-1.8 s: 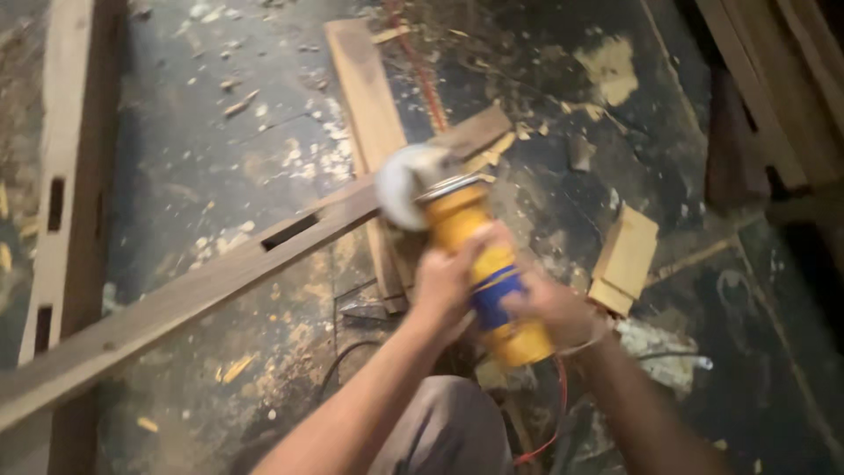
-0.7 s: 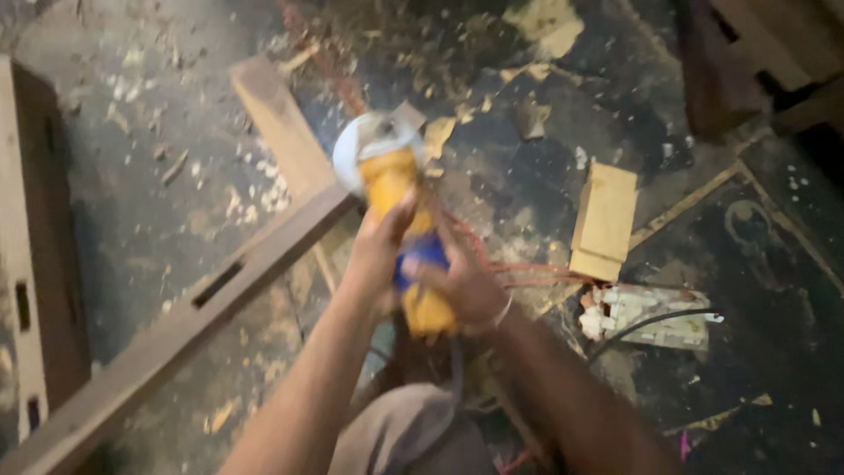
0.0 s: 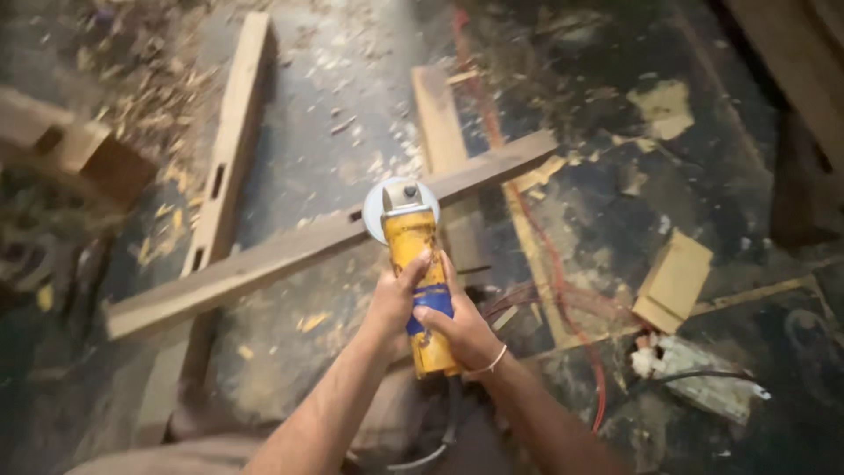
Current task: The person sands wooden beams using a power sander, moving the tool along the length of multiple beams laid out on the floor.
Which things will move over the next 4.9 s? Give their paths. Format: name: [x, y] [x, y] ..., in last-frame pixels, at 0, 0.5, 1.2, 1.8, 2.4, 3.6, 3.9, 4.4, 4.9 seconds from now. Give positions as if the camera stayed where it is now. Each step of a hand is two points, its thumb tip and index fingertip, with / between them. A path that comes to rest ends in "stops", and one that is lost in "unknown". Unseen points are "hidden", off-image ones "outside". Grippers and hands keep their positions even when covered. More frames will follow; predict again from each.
yellow and blue power sander: [418, 274] [272, 344] [372, 302] [540, 241] [355, 321] [538, 263] [537, 243] [538, 244] [420, 281]
left hand: [424, 260]/[432, 259] [258, 327]/[275, 316] [372, 294]/[401, 296] [558, 218]/[555, 221] [357, 315]/[376, 310] [554, 245]/[546, 245] [554, 219]/[553, 223] [557, 220]/[554, 225] [427, 260]/[431, 257]
right hand: [423, 315]/[438, 260] [276, 382]/[289, 309] [386, 330]/[387, 287] [560, 264]/[552, 236] [373, 376]/[386, 311] [546, 296]/[562, 255] [532, 277]/[546, 238] [535, 269]/[551, 238] [421, 316]/[442, 263]

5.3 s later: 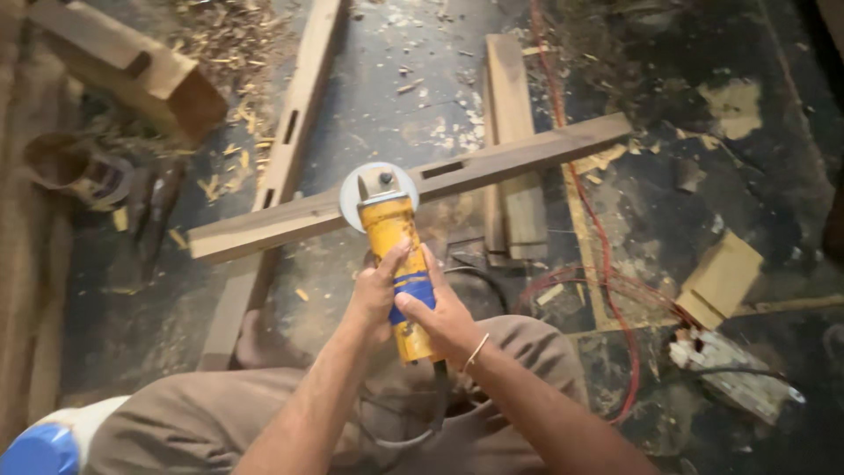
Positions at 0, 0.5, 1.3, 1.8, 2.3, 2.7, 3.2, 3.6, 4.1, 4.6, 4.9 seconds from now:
yellow and blue power sander: [398, 261] [254, 296] [500, 258] [692, 225] [526, 259] [306, 298] [421, 275] [641, 233] [738, 240] [666, 255] [676, 263]
long two-tone slotted wooden beam: [400, 189] [400, 189] [400, 189] [400, 189] [400, 189] [400, 189] [400, 189] [400, 189] [400, 189] [437, 192] [421, 195]
left hand: [406, 242]/[418, 248] [251, 289]/[275, 284] [514, 249]/[521, 254] [452, 254]/[436, 201] [453, 310]/[417, 276] [308, 295]/[333, 306] [427, 271]/[452, 280] [667, 223]/[636, 220] [770, 249]/[747, 234] [393, 257]/[389, 195] [371, 227]/[376, 190]
right hand: [402, 297]/[420, 244] [261, 335]/[281, 271] [502, 309]/[516, 254] [685, 257]/[689, 235] [526, 297]/[539, 250] [311, 345]/[330, 286] [433, 333]/[444, 266] [648, 286]/[660, 231] [707, 282]/[755, 238] [628, 284]/[617, 266] [644, 283]/[626, 267]

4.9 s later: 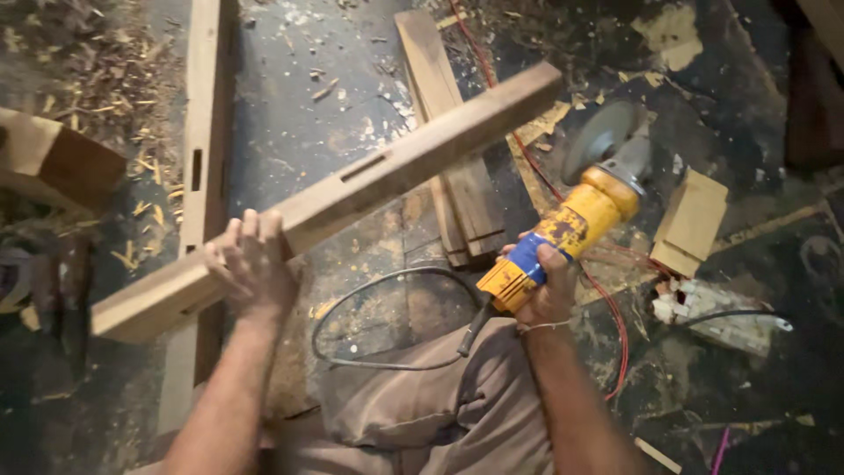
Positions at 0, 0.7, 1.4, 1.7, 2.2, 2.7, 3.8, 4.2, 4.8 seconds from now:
yellow and blue power sander: [574, 222] [524, 206] [256, 297] [180, 304] [181, 295] [196, 293] [375, 239] [460, 200] [204, 304]
long two-tone slotted wooden beam: [332, 201] [308, 215] [321, 198] stops
left hand: [285, 248]/[273, 213] [295, 264]/[254, 205] [238, 281]/[265, 267] [147, 296]/[167, 282] [146, 289]/[176, 275] [164, 285]/[190, 273] [360, 221]/[377, 217] [455, 185]/[467, 187] [179, 292]/[216, 282]
right hand: [545, 249]/[532, 234] [501, 250]/[497, 231] [272, 331]/[264, 263] [193, 311]/[183, 267] [194, 300]/[195, 259] [208, 303]/[209, 259] [388, 251]/[388, 207] [472, 216]/[476, 178] [201, 317]/[207, 275]

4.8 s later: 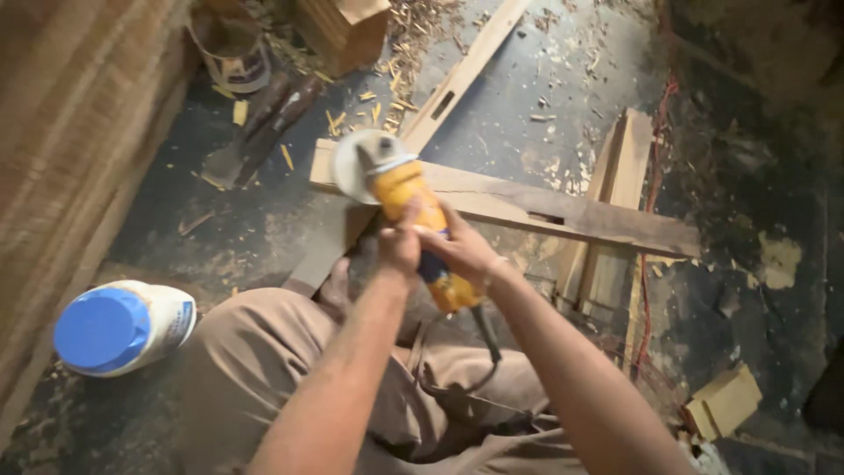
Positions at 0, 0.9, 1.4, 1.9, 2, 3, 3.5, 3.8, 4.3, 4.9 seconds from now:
yellow and blue power sander: [413, 218] [549, 258] [689, 293] [676, 295] [627, 284] [541, 256] [396, 202] [443, 213] [583, 254] [758, 298]
left hand: [414, 196]/[419, 205] [571, 242]/[570, 241] [716, 286]/[705, 290] [698, 285]/[666, 290] [642, 280]/[624, 274] [558, 243]/[551, 270] [399, 182]/[410, 196] [449, 192]/[454, 191] [609, 241]/[606, 242] [793, 294]/[767, 297]
right hand: [419, 229]/[428, 197] [555, 277]/[556, 242] [698, 309]/[693, 279] [695, 313]/[691, 282] [647, 298]/[640, 269] [550, 273]/[553, 239] [406, 214]/[406, 181] [453, 222]/[452, 191] [596, 269]/[590, 236] [777, 316]/[756, 291]

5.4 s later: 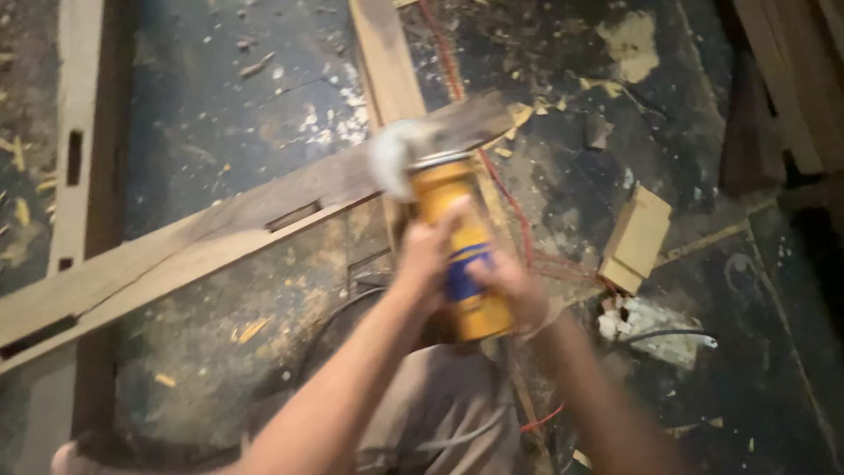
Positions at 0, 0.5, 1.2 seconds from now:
yellow and blue power sander: [455, 228] [507, 197] [469, 216]
left hand: [460, 204]/[464, 213] [532, 180]/[527, 184] [486, 200]/[481, 202]
right hand: [471, 263]/[463, 211] [507, 227]/[508, 187] [464, 256]/[483, 203]

